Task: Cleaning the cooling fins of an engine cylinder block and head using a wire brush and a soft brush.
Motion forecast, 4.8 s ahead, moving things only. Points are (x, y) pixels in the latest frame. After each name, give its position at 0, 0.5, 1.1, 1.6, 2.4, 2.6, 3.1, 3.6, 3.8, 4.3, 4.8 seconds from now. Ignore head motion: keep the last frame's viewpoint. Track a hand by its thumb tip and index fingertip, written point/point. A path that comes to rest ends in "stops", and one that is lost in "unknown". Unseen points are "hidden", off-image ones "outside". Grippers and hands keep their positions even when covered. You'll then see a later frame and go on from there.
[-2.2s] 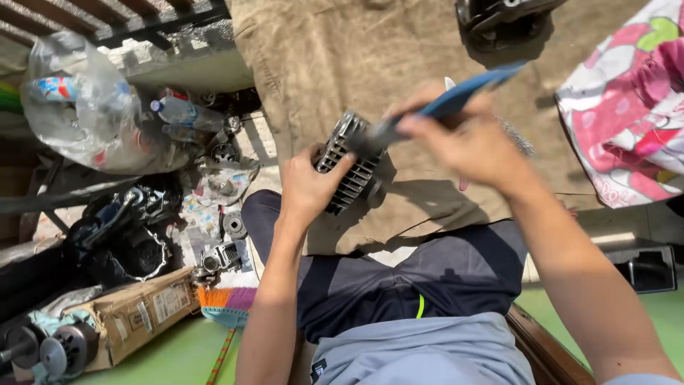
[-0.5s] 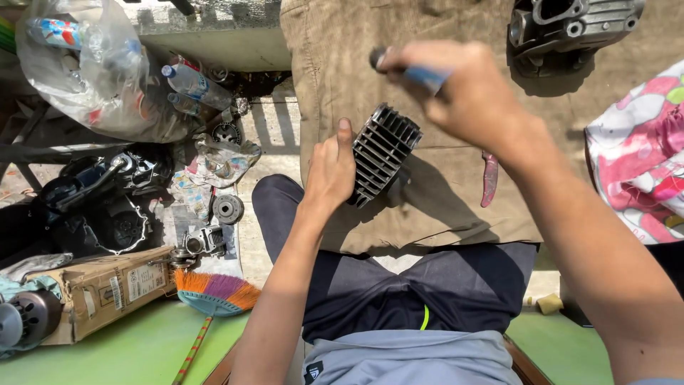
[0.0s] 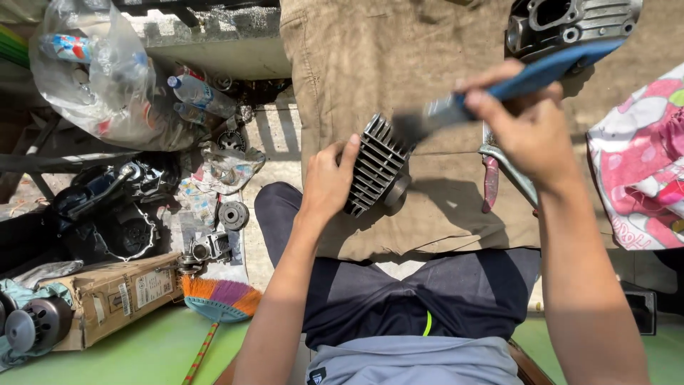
finned metal engine cylinder block: (379, 166) (388, 164) (376, 186) (384, 184) (398, 181) (400, 175) (409, 180) (404, 177) (401, 176) (398, 175) (404, 173)
blue-handled paintbrush: (502, 91) (529, 101) (449, 159) (432, 105) (473, 123) (486, 129) (500, 86) (471, 172) (492, 179) (470, 148) (549, 145)
left hand: (356, 142)/(353, 160) (372, 173)/(363, 163) (341, 193)/(354, 181) (356, 193)/(357, 182) (384, 181)/(372, 179) (388, 178)/(375, 176) (396, 180)/(378, 180) (390, 172)/(375, 173) (385, 170)/(376, 174) (379, 165)/(374, 169) (387, 169)/(377, 173)
right hand: (458, 109)/(451, 96) (500, 105)/(496, 94) (438, 165)/(428, 157) (426, 143)/(424, 130) (460, 136)/(452, 124) (466, 151)/(453, 141) (478, 125)/(468, 116) (502, 186)/(452, 170) (495, 194)/(453, 177) (473, 168)/(446, 138) (499, 137)/(494, 136)

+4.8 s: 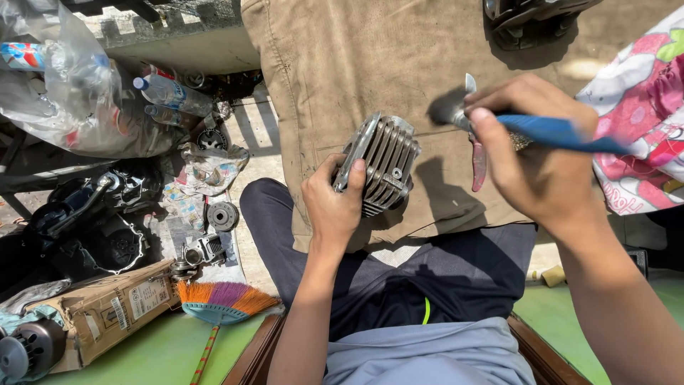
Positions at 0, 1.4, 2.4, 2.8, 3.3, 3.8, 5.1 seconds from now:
finned metal engine cylinder block: (382, 165) (375, 173) (382, 174) (380, 173) (377, 171) (366, 170) (386, 170)
blue-handled paintbrush: (524, 127) (459, 159) (496, 144) (470, 162) (472, 95) (480, 88) (454, 102)
left hand: (363, 163)/(356, 167) (360, 186)/(352, 173) (366, 188)/(352, 173) (366, 185)/(352, 172) (336, 184)/(348, 171) (331, 176)/(340, 168) (377, 168)/(360, 163)
right hand: (472, 122)/(467, 121) (435, 150)/(441, 152) (443, 154)/(445, 148) (422, 164)/(427, 165) (423, 102)/(429, 89) (410, 108)/(407, 102) (403, 112)/(403, 115)

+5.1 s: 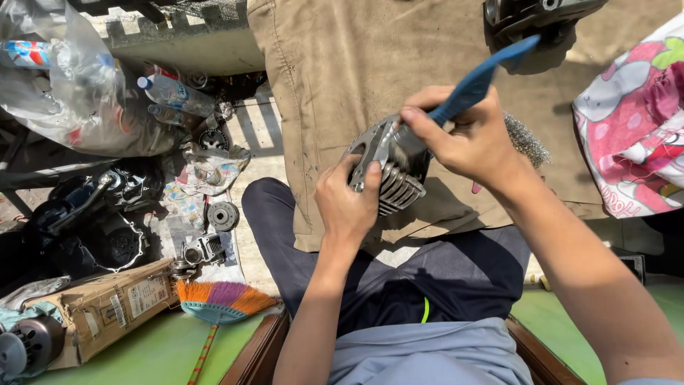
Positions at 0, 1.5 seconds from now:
finned metal engine cylinder block: (389, 168) (372, 163)
blue-handled paintbrush: (457, 102) (515, 72)
left hand: (381, 165)/(363, 161) (343, 149)/(343, 155)
right hand: (407, 110)/(407, 113) (474, 56)/(473, 58)

